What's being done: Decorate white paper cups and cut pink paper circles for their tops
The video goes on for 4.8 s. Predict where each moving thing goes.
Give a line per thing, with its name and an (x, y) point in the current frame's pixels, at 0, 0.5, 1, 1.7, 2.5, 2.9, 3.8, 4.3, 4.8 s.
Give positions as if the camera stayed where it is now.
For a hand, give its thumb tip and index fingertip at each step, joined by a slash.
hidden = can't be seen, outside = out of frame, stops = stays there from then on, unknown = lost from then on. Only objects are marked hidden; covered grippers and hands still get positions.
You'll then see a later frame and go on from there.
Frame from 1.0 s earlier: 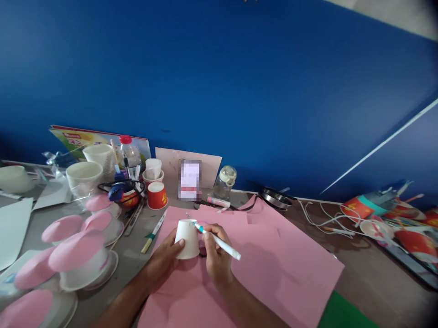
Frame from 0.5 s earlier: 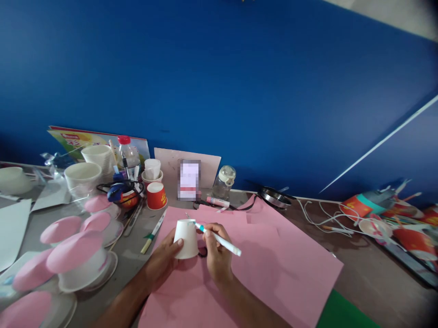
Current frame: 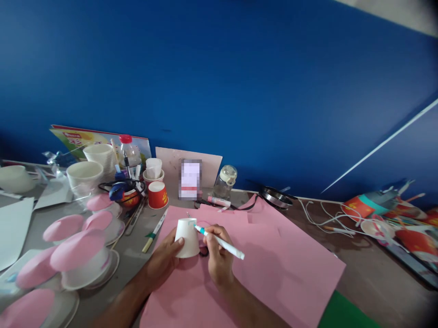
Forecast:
white marker with teal band: (220, 241) (220, 242) (222, 239) (220, 240) (215, 246) (215, 246) (215, 247) (211, 251) (209, 252)
left hand: (186, 237)/(194, 224) (186, 237)/(194, 223) (184, 235)/(195, 224) (186, 237)/(196, 226) (187, 238)/(196, 226) (188, 239)/(196, 226) (190, 243)/(197, 226) stops
right hand: (209, 234)/(204, 234) (208, 234)/(203, 235) (214, 229)/(208, 230) (210, 231)/(204, 230) (205, 239)/(199, 237) (205, 239)/(199, 237) (204, 240)/(199, 237) (201, 244)/(196, 240) (200, 245)/(195, 239)

